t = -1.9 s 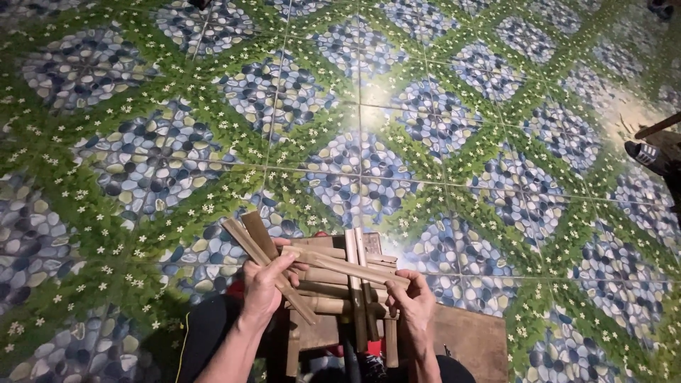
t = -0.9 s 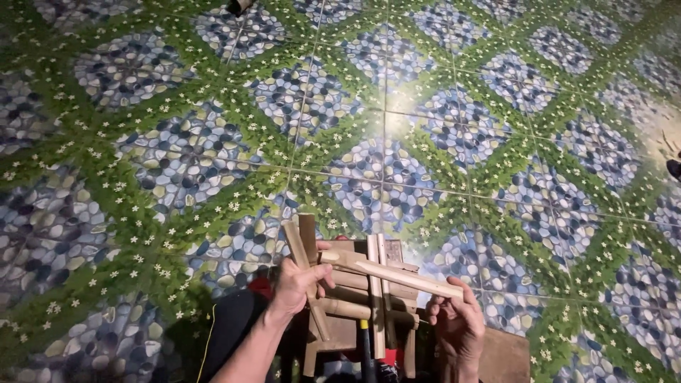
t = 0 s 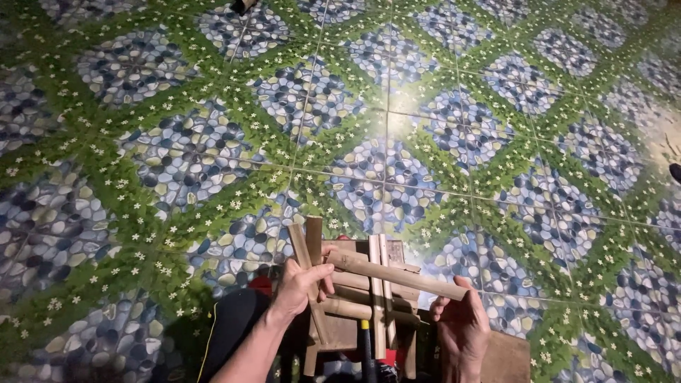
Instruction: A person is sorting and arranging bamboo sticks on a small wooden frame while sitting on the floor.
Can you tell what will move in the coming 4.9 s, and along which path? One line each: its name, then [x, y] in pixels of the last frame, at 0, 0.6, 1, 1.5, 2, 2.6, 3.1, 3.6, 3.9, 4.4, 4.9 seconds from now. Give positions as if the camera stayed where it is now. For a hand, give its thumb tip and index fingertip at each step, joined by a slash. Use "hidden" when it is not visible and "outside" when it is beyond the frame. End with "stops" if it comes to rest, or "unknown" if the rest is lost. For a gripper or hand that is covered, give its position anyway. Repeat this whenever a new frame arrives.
long flat bamboo slat: [396, 276] [386, 273] [385, 274] [383, 273] [363, 271] [348, 275] [350, 287] [363, 289] stops
long split bamboo slat with node: [310, 283] [305, 281] [306, 280] [304, 280] [306, 280] [321, 289] [325, 292] [322, 294] [328, 291] [341, 287] [340, 270]
short brown bamboo slat: [314, 263] [307, 257] [308, 258] [303, 253] [300, 251] [316, 259] [325, 262] [321, 264] [322, 263] [328, 274] [323, 270]
left hand: [334, 266]/[342, 255] [326, 260]/[330, 251] [328, 263]/[330, 275] [323, 258]/[325, 244] [322, 259]/[322, 270] [338, 264]/[342, 268] [345, 267]/[348, 273] [336, 263]/[327, 262] [332, 259]/[329, 260] [340, 264]/[341, 243] [328, 254]/[328, 245]
right hand: [470, 291]/[456, 280] [439, 293]/[445, 280] [436, 288]/[442, 279] [439, 292]/[442, 274] [414, 307]/[412, 290] [372, 327]/[375, 336] [362, 323]/[344, 308] [358, 311]/[367, 312] [364, 304]/[372, 310] [361, 304]/[357, 317] [379, 314]/[372, 308]

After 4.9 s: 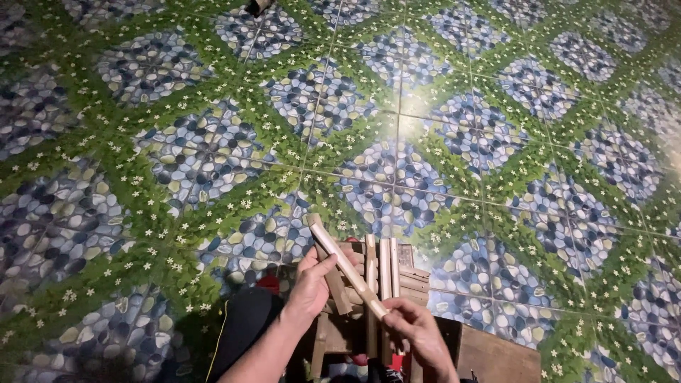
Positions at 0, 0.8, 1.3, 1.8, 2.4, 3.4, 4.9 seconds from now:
long split bamboo slat with node: [349, 271] [372, 269] [385, 272] [394, 275] [391, 276] [376, 272] [342, 255]
short brown bamboo slat: [332, 271] [313, 263] [320, 264] [320, 266] [316, 265] [301, 259] [332, 273]
left hand: [338, 255]/[338, 246] [325, 253]/[312, 245] [334, 260]/[335, 241] [338, 264]/[337, 246] [335, 258]/[335, 248] [313, 244]/[315, 235] [344, 266]/[351, 242]
right hand: [387, 317]/[380, 310] [429, 305]/[431, 287] [449, 297]/[448, 286] [455, 300]/[455, 286] [464, 294]/[453, 291] [436, 304]/[428, 286] [381, 321]/[373, 314]

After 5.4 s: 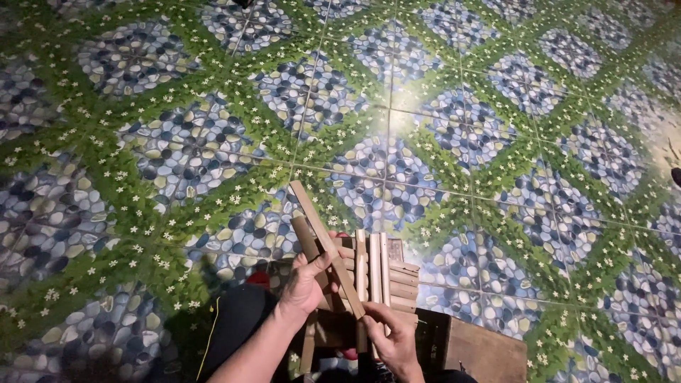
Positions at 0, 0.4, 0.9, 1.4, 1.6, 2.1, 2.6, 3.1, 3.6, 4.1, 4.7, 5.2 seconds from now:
long split bamboo slat with node: [329, 249] [329, 248] [327, 248] [328, 251] [327, 250] [332, 252] [344, 265] [348, 285] [351, 285] stops
short brown bamboo slat: [316, 263] [315, 262] [314, 262] [313, 260] [312, 260] [317, 261] [328, 272] [339, 275] [340, 276] [334, 276] [348, 270] [362, 270]
left hand: [331, 252]/[336, 235] [334, 255]/[331, 235] [333, 253]/[336, 238] [332, 252]/[335, 239] [331, 252]/[332, 239] [333, 255]/[317, 249] [355, 274]/[349, 269] [352, 289]/[334, 249] [353, 288]/[338, 249] [341, 261]/[331, 250] [337, 256]/[351, 241] [336, 257]/[341, 232]
right hand: [366, 318]/[361, 305] [360, 317]/[355, 307] [366, 316]/[352, 310] [362, 317]/[354, 314] [357, 321]/[352, 306] [360, 320]/[351, 314] [354, 317]/[359, 292] [351, 314]/[357, 292] [353, 313]/[356, 288] [358, 313]/[365, 287] [353, 318]/[356, 295] [388, 308]/[393, 284]

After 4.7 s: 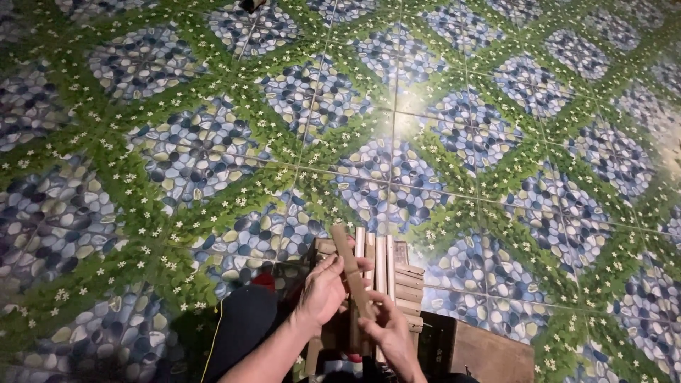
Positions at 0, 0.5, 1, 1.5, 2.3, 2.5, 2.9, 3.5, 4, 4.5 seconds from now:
short brown bamboo slat: [352, 272] [367, 272] [361, 277] [355, 276] [362, 273] [360, 270] [357, 268] [350, 270] stops
left hand: [342, 258]/[355, 243] [340, 258]/[346, 234] [344, 260]/[346, 236] [350, 268]/[347, 246] [339, 262]/[323, 231] [333, 257]/[324, 234] [328, 255]/[328, 236] [340, 261]/[338, 241] [340, 260]/[334, 243] [341, 260]/[328, 234]
right hand: [357, 320]/[360, 297] [392, 310]/[397, 286] [377, 312]/[380, 289] [384, 307]/[379, 323] [392, 307]/[389, 292] [394, 306]/[395, 284] [401, 302]/[398, 289] [394, 306]/[385, 306] [384, 311]/[382, 306] [384, 311]/[385, 301]

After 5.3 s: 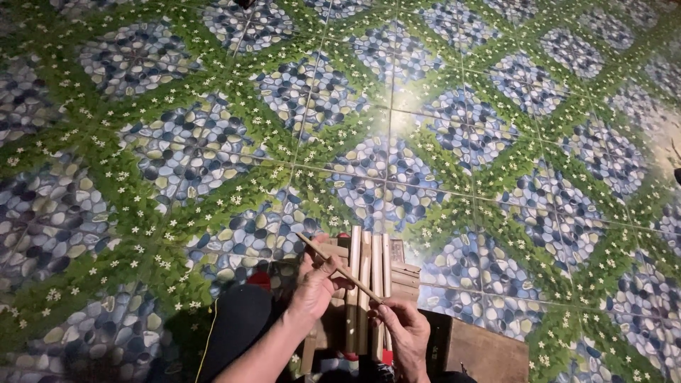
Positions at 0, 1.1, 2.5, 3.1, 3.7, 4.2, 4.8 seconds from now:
short brown bamboo slat: [339, 268] [348, 266] [351, 281] [345, 275] stops
left hand: [336, 259]/[327, 236] [349, 269]/[349, 238] [355, 275]/[374, 272] [347, 272]/[371, 268] [354, 291]/[365, 271] [367, 290]/[366, 273] [344, 278]/[360, 283]
right hand: [381, 307]/[380, 306] [391, 296]/[388, 304] [380, 322]/[367, 320] [382, 317]/[374, 326] [386, 308]/[376, 300] [386, 308]/[379, 298] [393, 296]/[386, 298]

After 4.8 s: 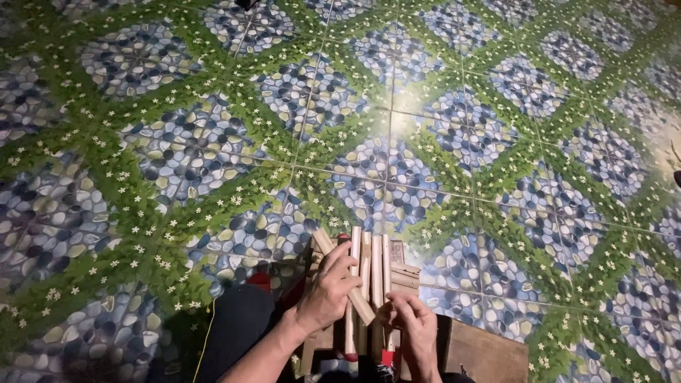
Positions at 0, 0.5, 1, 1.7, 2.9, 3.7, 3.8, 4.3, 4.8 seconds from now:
short brown bamboo slat: [344, 277] [343, 287] stops
pale split bamboo stick: [378, 295] [378, 295] [378, 295] [378, 295] [372, 291] [366, 289] stops
narrow pale bamboo stick: [387, 290] [387, 290] [387, 290] [387, 290] [379, 290] [377, 287] [369, 288] [366, 292] [362, 287]
left hand: [345, 279]/[360, 284] [331, 291]/[336, 308] [329, 297]/[334, 308] [327, 294]/[344, 299] [362, 287]/[368, 278] [354, 282]/[361, 271] [354, 282]/[359, 278] [360, 290]/[363, 275] [354, 282]/[352, 269]
right hand: [394, 297]/[386, 299] [380, 301]/[390, 293] [377, 300]/[386, 288] [375, 302]/[398, 277] [377, 296]/[384, 283] [375, 294]/[373, 276] [369, 294]/[371, 274] [364, 297]/[371, 277] [358, 303]/[358, 307]

